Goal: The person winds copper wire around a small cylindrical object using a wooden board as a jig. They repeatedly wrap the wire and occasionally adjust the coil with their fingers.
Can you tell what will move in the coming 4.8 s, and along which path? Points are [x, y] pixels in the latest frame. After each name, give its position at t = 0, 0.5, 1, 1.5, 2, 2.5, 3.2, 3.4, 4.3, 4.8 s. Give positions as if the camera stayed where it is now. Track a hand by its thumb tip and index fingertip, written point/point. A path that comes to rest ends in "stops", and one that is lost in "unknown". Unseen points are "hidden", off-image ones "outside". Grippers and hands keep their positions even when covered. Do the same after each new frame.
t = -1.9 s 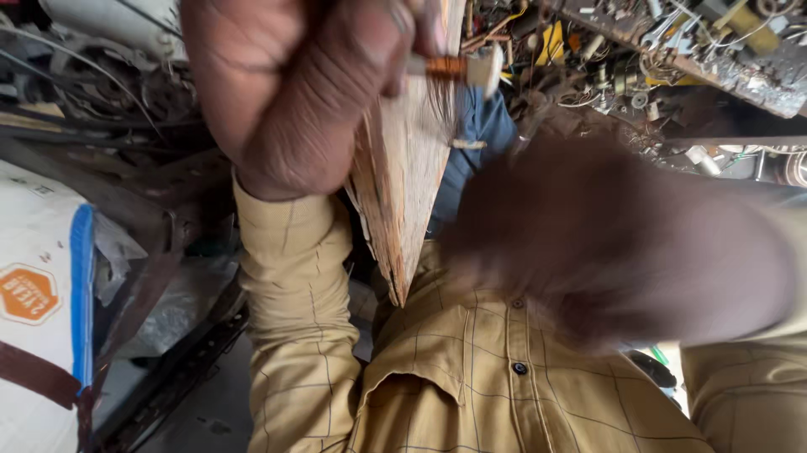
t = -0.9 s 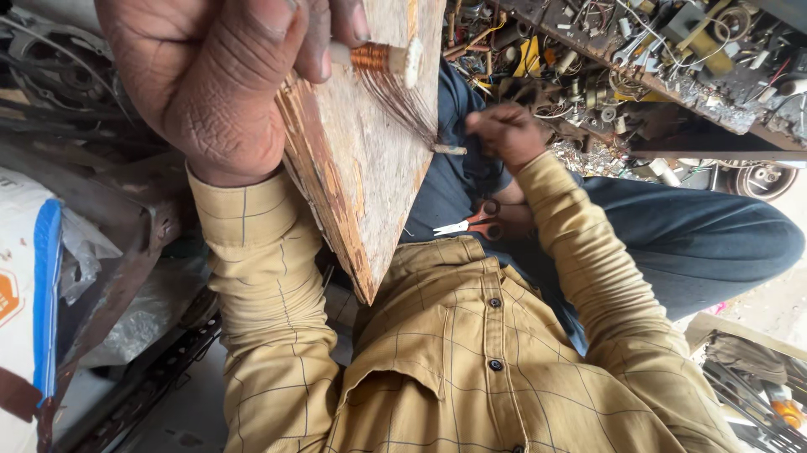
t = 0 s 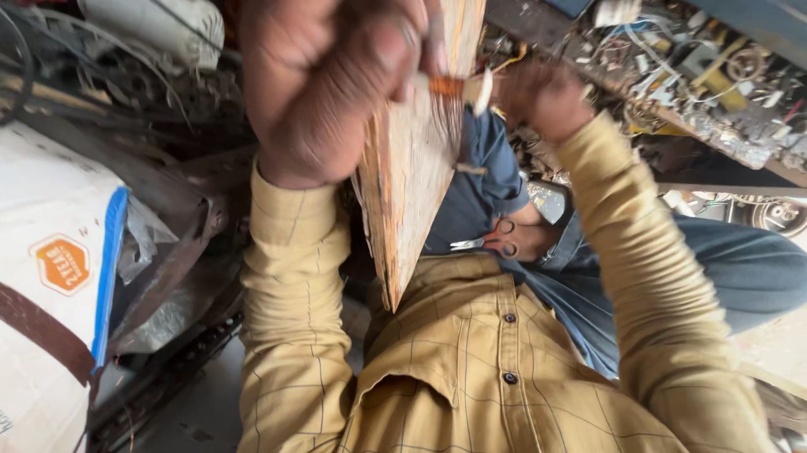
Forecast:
wooden board jig with pegs: [414, 141] [425, 144] [423, 131] [452, 144] [408, 123] [451, 137] [439, 141] [452, 156] [416, 117] [427, 126]
copper wire coil: [448, 116] [457, 106] [444, 106] [482, 114] [419, 103] [446, 115] [454, 109] [482, 118] [433, 148] [447, 123]
left hand: [384, 25]/[398, 53] [388, 13]/[408, 51] [393, 15]/[408, 33] [469, 34]/[466, 33] outside [413, 43]/[415, 24] [415, 30]/[439, 3] [468, 36]/[476, 31] [330, 48]/[355, 54] [363, 18]/[385, 24]
right hand: [504, 91]/[498, 97] [472, 243]/[460, 236] [488, 113]/[495, 111] [527, 211]/[516, 215] [468, 208]/[459, 196] [493, 38]/[497, 42] [479, 229]/[464, 218] [486, 277]/[482, 264] [490, 156]/[486, 165] [468, 234]/[461, 228]

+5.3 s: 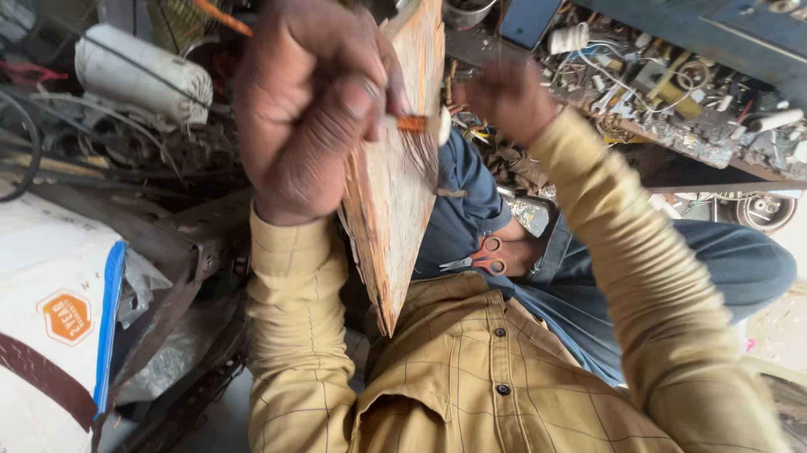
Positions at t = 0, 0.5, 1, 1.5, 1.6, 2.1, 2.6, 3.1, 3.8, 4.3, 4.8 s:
wooden board jig with pegs: [396, 166] [393, 174] [372, 166] [405, 181] [409, 194] [374, 164] [381, 178] [387, 180] [363, 163] [406, 189] [369, 161]
copper wire coil: [420, 148] [433, 135] [402, 146] [440, 160] [445, 165] [411, 137] [410, 159] [433, 137] [410, 131] [435, 156] [413, 134]
left hand: [356, 92]/[361, 83] [355, 57]/[384, 80] [307, 76]/[323, 78] [396, 111]/[403, 103] [404, 129]/[403, 120] [304, 60]/[339, 81] [331, 110]/[349, 82] [353, 87]/[381, 97] [285, 68]/[322, 98] [382, 118]/[387, 104] [294, 65]/[322, 84]
right hand: [461, 92]/[474, 103] [452, 257]/[443, 251] [465, 147]/[467, 140] [496, 251]/[481, 249] [498, 118]/[490, 116] [462, 236]/[448, 224] [455, 119]/[457, 118] [461, 262]/[451, 253] [470, 193]/[465, 188] [500, 39]/[511, 52] [465, 215]/[465, 207]

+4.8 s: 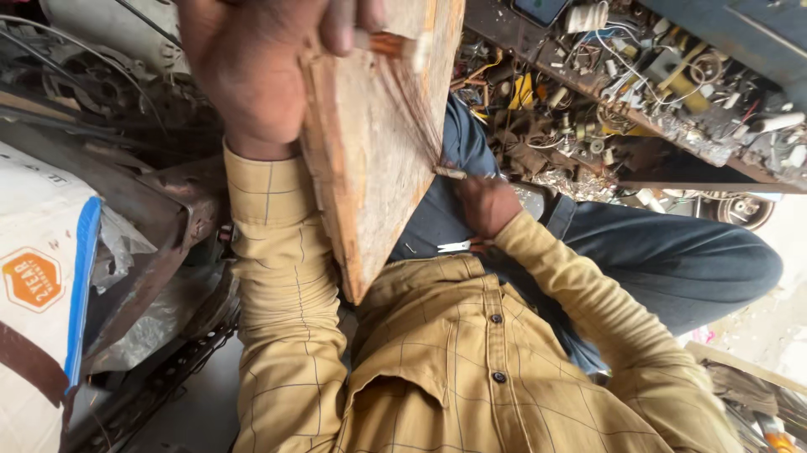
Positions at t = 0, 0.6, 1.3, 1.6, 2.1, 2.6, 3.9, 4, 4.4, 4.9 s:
wooden board jig with pegs: [378, 113] [398, 120] [396, 127] [373, 118] [402, 134] [374, 118] [447, 148] [453, 161] [380, 110] [444, 143]
copper wire coil: [410, 98] [419, 92] [411, 110] [393, 101] [439, 96] [406, 97] [474, 120] [468, 128] [405, 80] [472, 120]
left hand: outside/[328, 13] outside/[370, 19] [330, 2]/outside outside/[297, 12] outside outside/[325, 1] [462, 57]/[457, 48] [468, 68]/[463, 56] outside/[335, 1] [457, 41]/[453, 38]
right hand: [457, 189]/[459, 180] [442, 202]/[446, 203] [472, 105]/[471, 108] [456, 142]/[454, 144] [463, 264]/[446, 253] [451, 143]/[453, 142] [480, 196]/[474, 185] [511, 27]/[515, 14] [457, 163]/[451, 154] [515, 103]/[513, 91]

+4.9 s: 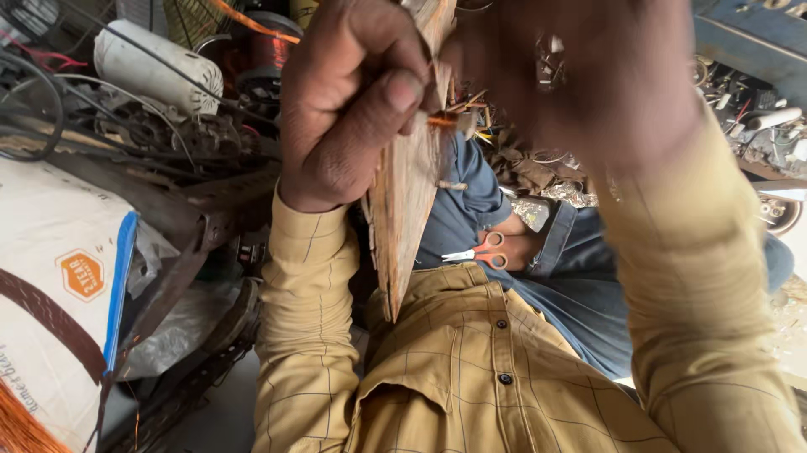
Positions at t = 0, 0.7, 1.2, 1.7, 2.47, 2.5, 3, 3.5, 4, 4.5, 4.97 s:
wooden board jig with pegs: [407, 161] [384, 157] [380, 156] [398, 162] [394, 155] [394, 154] [393, 130] [395, 135] [387, 149] stops
copper wire coil: [441, 145] [427, 129] [423, 129] [434, 137] [422, 135] [423, 132] [407, 140] [408, 136] [408, 153] [405, 145] [392, 146]
left hand: [403, 82]/[408, 81] [340, 49]/[367, 75] [334, 47]/[360, 77] [391, 60]/[406, 72] [333, 62]/[347, 77] [325, 61]/[340, 75] [278, 56]/[294, 52] [277, 69]/[291, 48] [279, 102]/[292, 76] [283, 93]/[295, 80] [307, 52]/[324, 28]
right hand: [475, 129]/[473, 118] [474, 214]/[466, 198] [468, 222]/[458, 204] [453, 139]/[451, 129] [507, 170]/[528, 138] [497, 193]/[515, 159] [530, 246]/[532, 233] [576, 307]/[576, 290] [428, 146]/[464, 78] [470, 131]/[462, 144] [454, 220]/[454, 218]

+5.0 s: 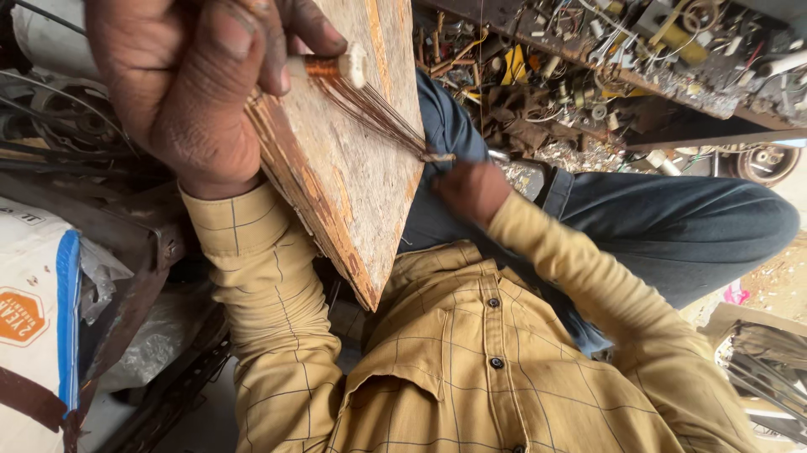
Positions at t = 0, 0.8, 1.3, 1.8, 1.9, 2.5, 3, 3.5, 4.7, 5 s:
wooden board jig with pegs: [347, 126] [335, 130] [370, 136] [361, 135] [379, 137] [356, 123] [351, 122] [345, 115] [345, 128] [344, 120]
copper wire coil: [372, 108] [394, 97] [399, 101] [404, 99] [412, 107] [388, 99] [377, 108] [374, 82] [384, 111] [384, 92]
left hand: [227, 12]/outside [245, 20]/[282, 16] [318, 45]/[332, 15] [316, 14]/[339, 8] [354, 39]/[365, 30] [271, 2]/outside [242, 40]/[262, 12] outside [261, 33]/[275, 9] outside
right hand: [444, 185]/[444, 183] [443, 186]/[444, 180] [431, 5]/[433, 13] [443, 236]/[428, 235] [493, 117]/[483, 141] [428, 236]/[424, 230] [429, 126]/[426, 117] [461, 155]/[467, 152] [433, 90]/[435, 82] [439, 215]/[435, 216]

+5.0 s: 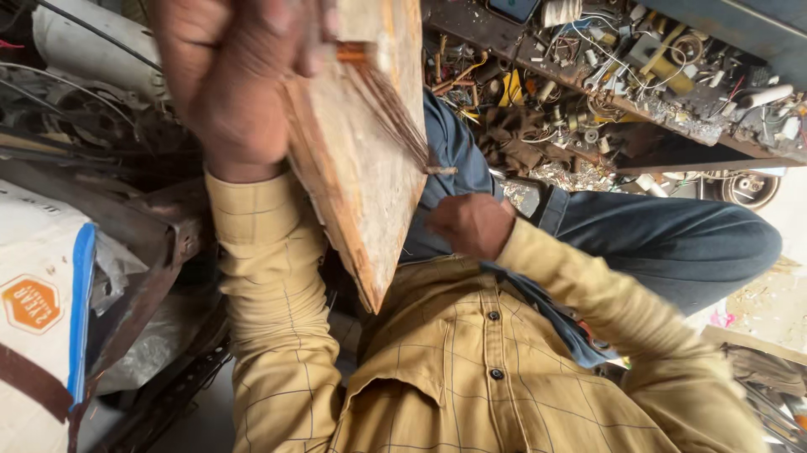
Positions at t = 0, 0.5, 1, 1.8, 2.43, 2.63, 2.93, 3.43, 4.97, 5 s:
wooden board jig with pegs: [359, 126] [376, 142] [363, 130] [364, 134] [392, 147] [351, 125] [378, 126] [354, 136] [386, 142] [377, 143]
copper wire coil: [388, 106] [399, 122] [396, 96] [397, 98] [413, 124] [387, 106] [405, 94] [390, 104] [410, 107] [404, 110]
left hand: outside/[307, 1] [328, 47]/[343, 28] outside [292, 2]/[326, 33] [366, 65]/[372, 49] [269, 6]/[298, 10] outside/[345, 15] [291, 5]/[315, 1] [355, 45]/[364, 34] [338, 44]/[350, 31]
right hand: [437, 227]/[433, 227] [435, 118]/[443, 109] [451, 174]/[456, 167] [457, 204]/[442, 177] [459, 2]/[456, 16] [446, 144]/[449, 143] [435, 236]/[429, 230] [441, 135]/[446, 130] [476, 18]/[466, 29] [471, 25]/[458, 35]

